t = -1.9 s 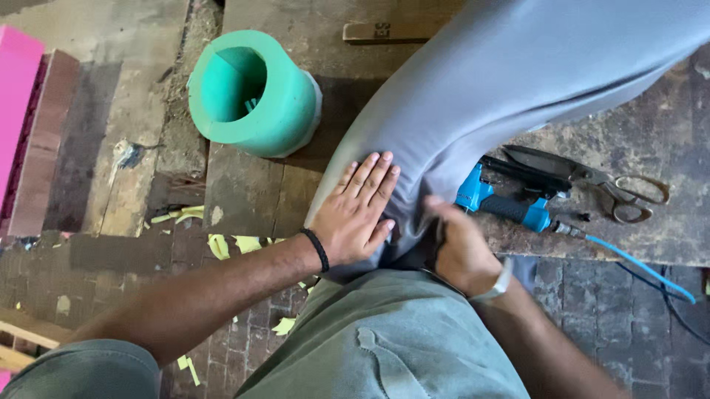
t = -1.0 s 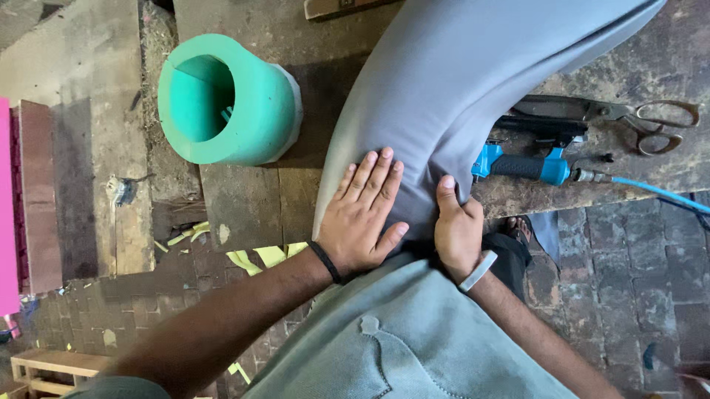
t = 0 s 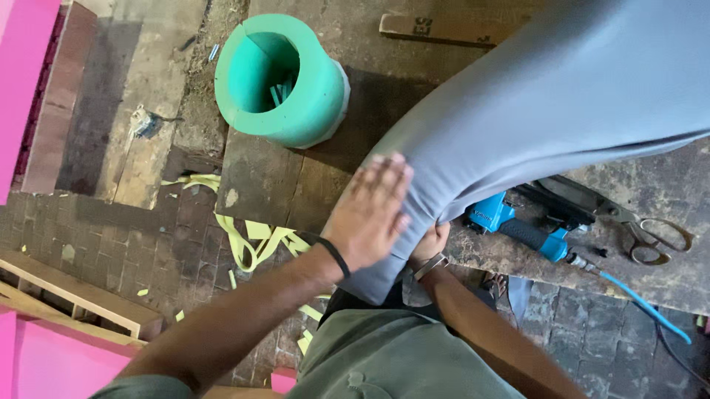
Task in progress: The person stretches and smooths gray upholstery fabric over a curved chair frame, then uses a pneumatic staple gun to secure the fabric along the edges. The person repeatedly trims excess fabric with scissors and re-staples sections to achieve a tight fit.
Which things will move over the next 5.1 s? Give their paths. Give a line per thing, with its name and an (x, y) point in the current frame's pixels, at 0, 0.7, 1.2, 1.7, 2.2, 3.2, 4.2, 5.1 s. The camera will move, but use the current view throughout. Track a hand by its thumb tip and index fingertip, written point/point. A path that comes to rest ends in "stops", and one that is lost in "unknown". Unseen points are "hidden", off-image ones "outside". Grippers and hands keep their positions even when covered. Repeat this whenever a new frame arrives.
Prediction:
gray fabric-covered curved chair frame: (532, 111) (529, 97) (503, 95) (499, 88) (484, 96) (505, 96) (497, 104) (536, 103)
left hand: (410, 214)/(403, 163) (375, 184)/(375, 158) (393, 246)/(349, 203) (387, 245)/(345, 194) (383, 245)/(342, 194) (418, 213)/(373, 159) (392, 235)/(403, 185) (392, 141)/(394, 108)
right hand: (425, 203)/(417, 189) (425, 184)/(424, 169) (425, 169)/(416, 164) (389, 221)/(392, 191) (378, 221)/(374, 195) (393, 220)/(383, 206) (412, 211)/(411, 182) (459, 192)/(441, 179)

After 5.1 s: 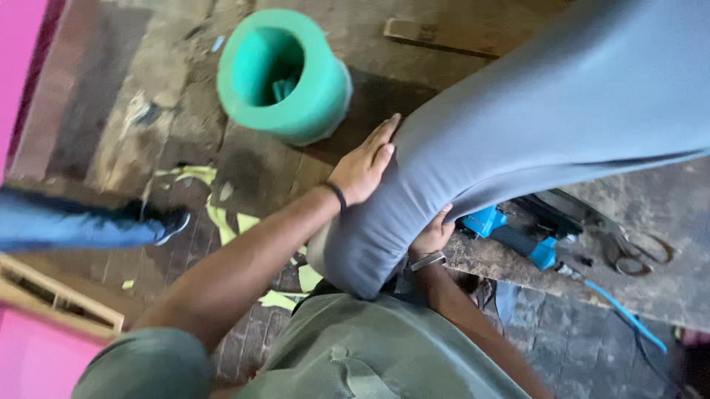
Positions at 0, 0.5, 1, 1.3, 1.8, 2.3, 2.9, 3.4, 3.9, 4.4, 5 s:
gray fabric-covered curved chair frame: (532, 116) (550, 109) (563, 90) (573, 92) (586, 98) (577, 93) (544, 101) (550, 97) (564, 90) (538, 140) (525, 135)
blue pneumatic staple gun: (515, 231) (515, 231) (515, 217) (504, 228) (480, 262) (500, 263) (451, 267) (487, 246) (513, 253) stops
left hand: (392, 144)/(396, 113) (427, 222)/(406, 167) (405, 210)/(391, 153) (407, 203)/(394, 149) (400, 188)/(402, 146) (397, 198)/(396, 147) (394, 204)/(390, 150) (393, 207)/(388, 151) (419, 200)/(394, 147) (426, 234)/(431, 180) (388, 283)/(383, 224)
right hand: (454, 198)/(437, 184) (446, 193)/(419, 181) (496, 247)/(512, 205) (494, 247)/(510, 217) (482, 257)/(456, 211) (473, 250)/(476, 237) (453, 236)/(458, 258) (461, 237)/(456, 236) (434, 198)/(406, 205) (451, 215)/(432, 215) (452, 229)/(433, 227)

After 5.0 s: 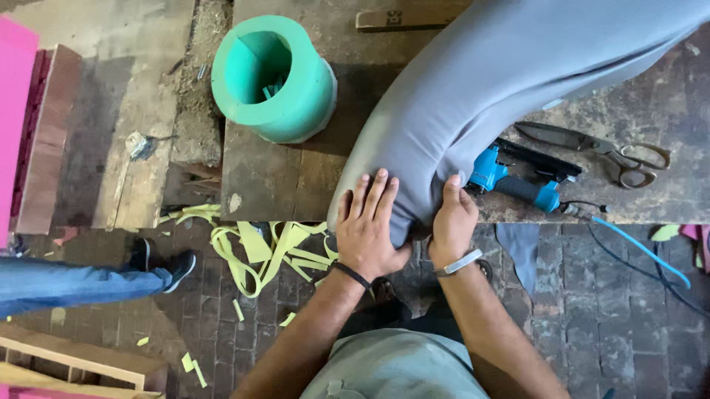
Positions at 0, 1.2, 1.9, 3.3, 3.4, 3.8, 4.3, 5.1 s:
gray fabric-covered curved chair frame: (499, 67) (490, 90) (505, 64) (482, 59) (487, 54) (483, 56) (509, 30) (560, 2)
blue pneumatic staple gun: (517, 178) (517, 178) (517, 178) (436, 223) (433, 227) (449, 223) (474, 215) (538, 174)
left hand: (408, 239)/(391, 179) (422, 207)/(418, 203) (422, 205)/(410, 152) (377, 196)/(371, 143) (391, 212)/(370, 148) (373, 190)/(365, 144) (336, 180)/(348, 152) (469, 144)/(438, 88)
right hand: (455, 179)/(437, 184) (463, 171)/(443, 179) (414, 160)/(404, 152) (422, 202)/(405, 211) (418, 202)/(401, 215) (432, 218)/(423, 225) (449, 219)/(448, 221) (520, 197)/(509, 169)

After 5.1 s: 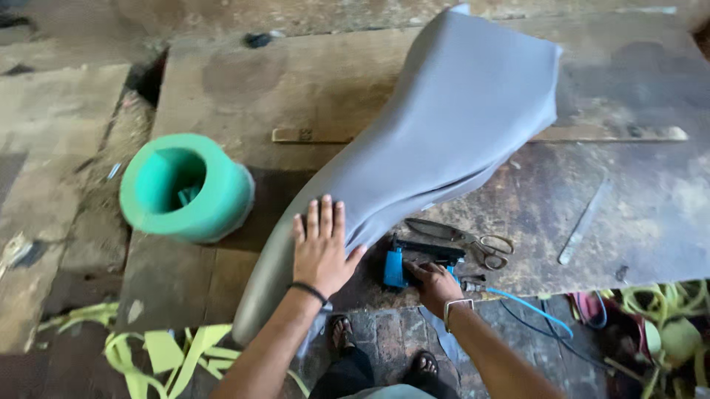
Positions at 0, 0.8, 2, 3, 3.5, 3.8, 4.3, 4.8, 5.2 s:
gray fabric-covered curved chair frame: (410, 150) (411, 145) (410, 140) (429, 155) (415, 149) (409, 147) (412, 147) stops
blue pneumatic staple gun: (419, 266) (420, 264) (548, 189) (548, 189) (538, 194) (524, 191) (526, 192) (502, 198) (488, 206)
left hand: (363, 246)/(336, 202) (440, 182)/(424, 141) (463, 161)/(461, 130) (476, 169)/(479, 135) (445, 186)/(465, 155) (435, 187)/(458, 153) (429, 188)/(452, 154) stops
right hand: (414, 282)/(403, 259) (422, 298)/(416, 274) (496, 153)/(472, 140) (506, 168)/(490, 159) (490, 197)/(501, 193) (502, 210)/(517, 187) (506, 189)/(491, 188) (490, 192)/(494, 208) (479, 195)/(481, 210)

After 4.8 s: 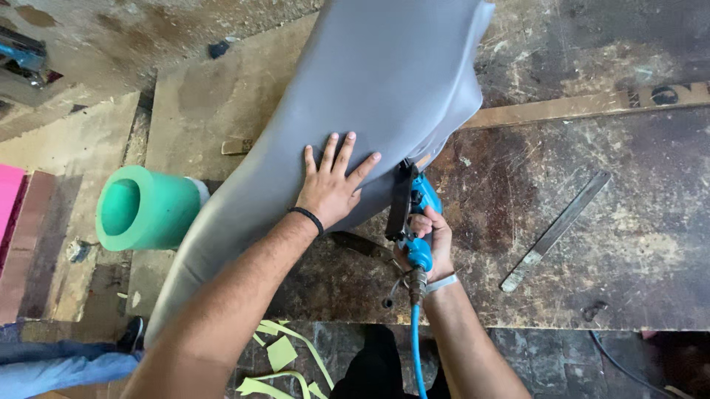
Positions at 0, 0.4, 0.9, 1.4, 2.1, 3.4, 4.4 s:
gray fabric-covered curved chair frame: (327, 150) (331, 152) (333, 151) (321, 162) (317, 160) (319, 162) (316, 143)
blue pneumatic staple gun: (414, 213) (403, 221) (386, 232) (370, 248) (399, 239) (466, 205) (466, 205)
large metal scissors: (373, 249) (373, 249) (373, 249) (373, 249) (373, 249) hidden (460, 119)
left hand: (357, 195)/(378, 154) (356, 195)/(377, 154) (342, 207)/(365, 154) (341, 204)/(347, 158) (343, 203)/(346, 157) (412, 173)/(404, 167) (406, 162)/(413, 165)
right hand: (428, 197)/(432, 217) (417, 199)/(418, 219) (398, 210)/(380, 215) (387, 230)/(389, 251) (405, 225)/(400, 229) (526, 292)/(545, 293) (506, 131)/(518, 118)

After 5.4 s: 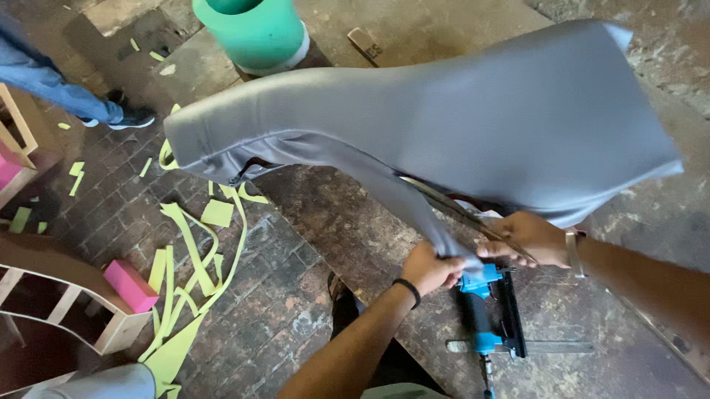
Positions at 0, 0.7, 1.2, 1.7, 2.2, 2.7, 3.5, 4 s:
gray fabric-covered curved chair frame: (433, 127) (431, 121) (428, 113) (412, 110) (407, 116) (394, 118) (377, 118) (379, 118)
large metal scissors: (472, 222) (417, 180) (402, 158) (398, 140) (387, 139) (365, 137) (322, 134) (309, 136)
left hand: (460, 262)/(457, 264) (448, 277)/(447, 278) (444, 288)/(436, 283) (374, 157)/(382, 165) (338, 149)/(345, 151) (337, 163)/(340, 172) (355, 183)/(354, 182) (351, 213)/(349, 212)
right hand: (481, 252)/(494, 258) (422, 209)/(439, 213) (408, 183)/(439, 187) (420, 160)/(454, 162) (413, 168)/(449, 161) (391, 159)/(411, 157) (345, 153)/(357, 138) (333, 155)/(362, 140)

